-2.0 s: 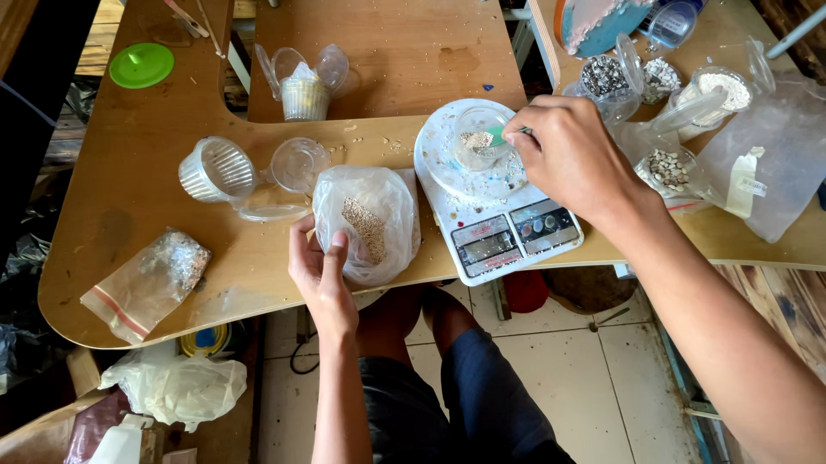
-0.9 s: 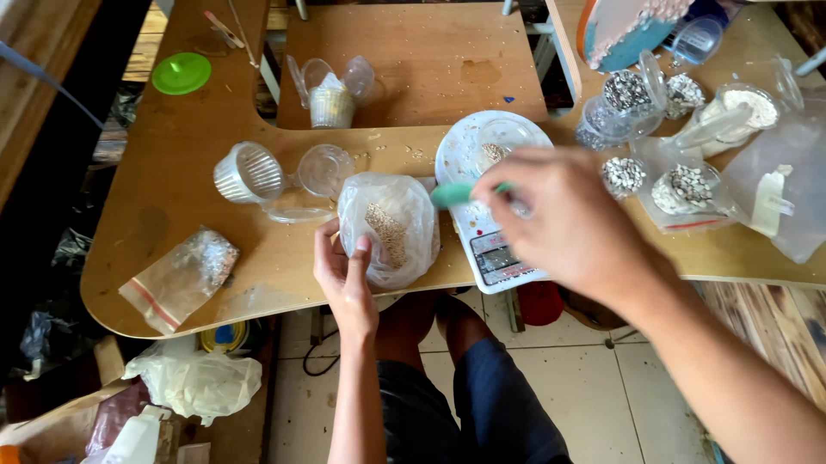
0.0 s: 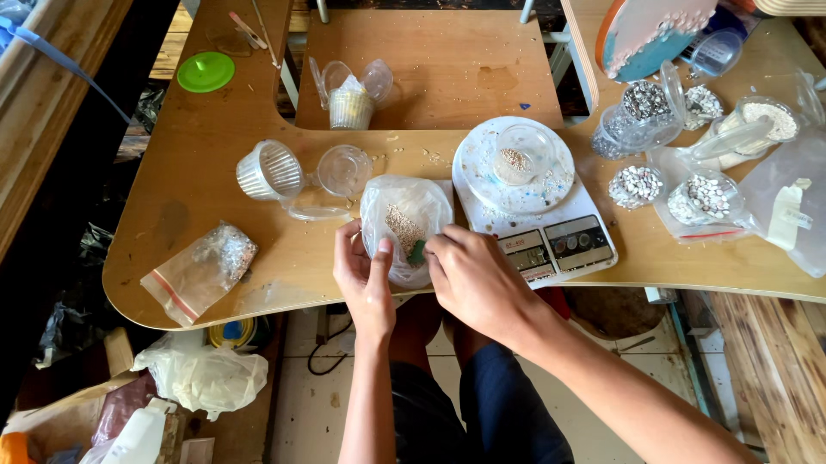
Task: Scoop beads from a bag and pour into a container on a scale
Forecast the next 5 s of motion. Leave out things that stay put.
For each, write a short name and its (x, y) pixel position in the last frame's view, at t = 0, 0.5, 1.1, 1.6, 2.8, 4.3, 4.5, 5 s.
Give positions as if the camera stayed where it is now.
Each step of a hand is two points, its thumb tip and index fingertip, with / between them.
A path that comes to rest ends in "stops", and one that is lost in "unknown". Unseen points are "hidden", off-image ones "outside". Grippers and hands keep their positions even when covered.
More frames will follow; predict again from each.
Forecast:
small green plastic spoon: (419, 251) (415, 243) (409, 230) (409, 226) (423, 228) (467, 204) (506, 179) (552, 159)
right hand: (436, 253)/(429, 256) (427, 251)/(418, 248) (416, 242)/(407, 241) (416, 239)/(406, 236) (432, 241)/(422, 237) (477, 219)/(466, 215) (518, 193)/(508, 188) (566, 167)/(558, 165)

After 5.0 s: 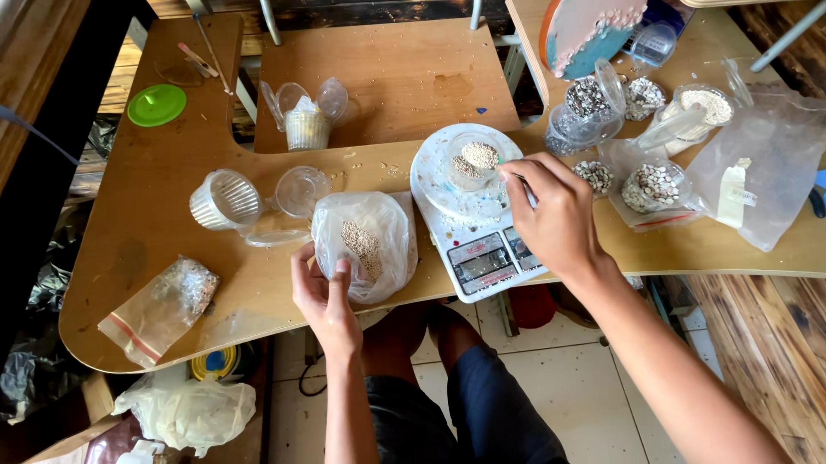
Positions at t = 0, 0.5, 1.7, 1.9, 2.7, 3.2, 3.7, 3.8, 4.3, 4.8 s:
small green plastic spoon: (496, 164) (494, 159) (492, 156) (491, 158) (488, 155) (496, 172) (377, 257) (380, 262) (384, 261) (378, 247)
right hand: (510, 170)/(501, 170) (508, 165)/(501, 165) (508, 161)/(501, 167) (506, 163)/(499, 168) (508, 167)/(503, 168) (512, 181)/(502, 185) (396, 257)/(388, 262) (393, 259)/(387, 265) (398, 260)/(396, 262) (388, 255)/(384, 254)

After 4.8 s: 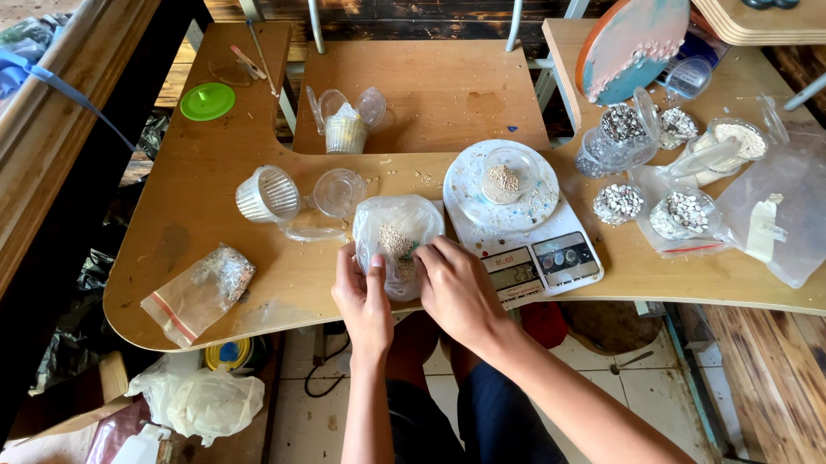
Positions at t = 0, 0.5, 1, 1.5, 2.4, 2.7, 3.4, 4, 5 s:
small green plastic spoon: (412, 251) (404, 243) (403, 241) (408, 241) (452, 224) (507, 188) (532, 178) stops
right hand: (421, 260)/(416, 258) (422, 259)/(407, 252) (422, 261)/(404, 256) (413, 254)/(406, 255) (465, 240)/(454, 236) (517, 204)/(509, 201) (549, 186)/(542, 183) (547, 185)/(543, 187) (555, 182)/(549, 188)

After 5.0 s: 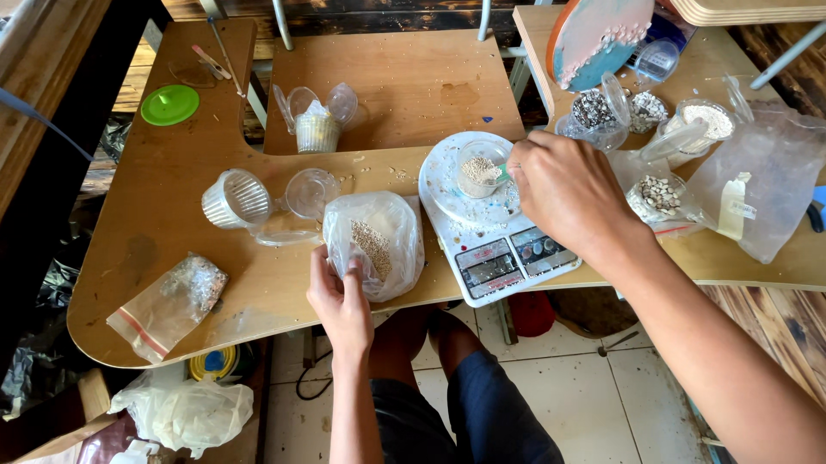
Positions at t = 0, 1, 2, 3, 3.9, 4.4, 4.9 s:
small green plastic spoon: (498, 171) (414, 240) (374, 241) (378, 242) (455, 201) (507, 174) (500, 170)
right hand: (525, 172)/(520, 178) (435, 246)/(422, 248) (384, 257)/(379, 254) (386, 255)/(379, 256) (470, 216)/(458, 211) (520, 184)/(513, 182) (517, 177)/(509, 176)

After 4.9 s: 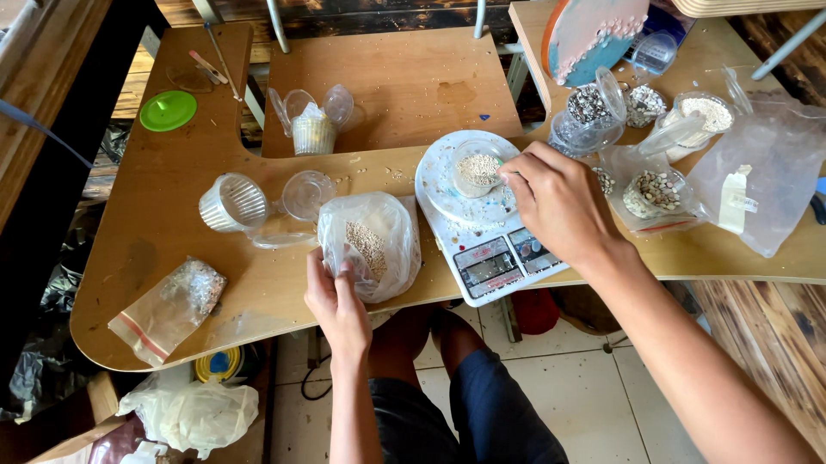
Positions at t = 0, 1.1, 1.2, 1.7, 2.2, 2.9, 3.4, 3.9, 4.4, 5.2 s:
small green plastic spoon: (496, 168) (499, 153) (485, 165) (383, 256) (389, 248) (376, 240) (369, 237) (370, 237) (379, 236) (389, 235)
right hand: (512, 175)/(505, 174) (522, 169)/(518, 180) (504, 182)/(495, 188) (402, 261)/(395, 266) (408, 254)/(405, 261) (385, 245)/(381, 245) (389, 248)/(374, 242) (378, 248)/(372, 248) (388, 250)/(380, 249) (399, 248)/(389, 246)

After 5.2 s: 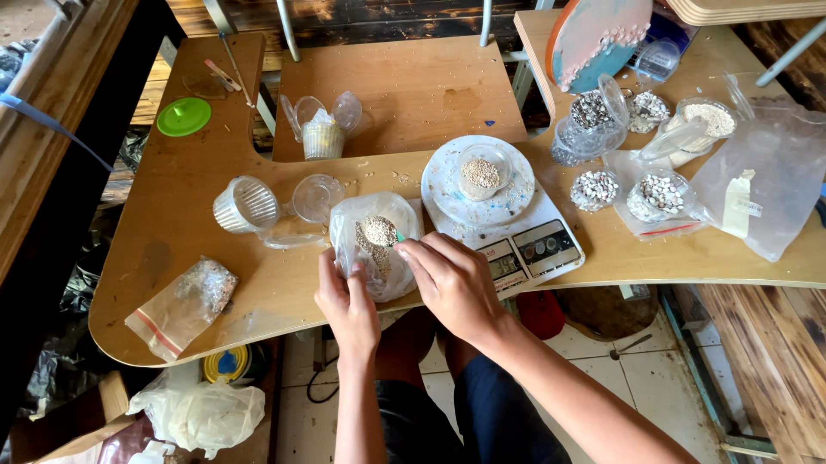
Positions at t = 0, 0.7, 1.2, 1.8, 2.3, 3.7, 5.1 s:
small green plastic spoon: (396, 237) (412, 227) (491, 179) (505, 168) (511, 162) stops
right hand: (406, 250)/(396, 247) (423, 242)/(412, 239) (501, 193)/(489, 188) (520, 177)/(509, 175) (526, 174)/(513, 171) stops

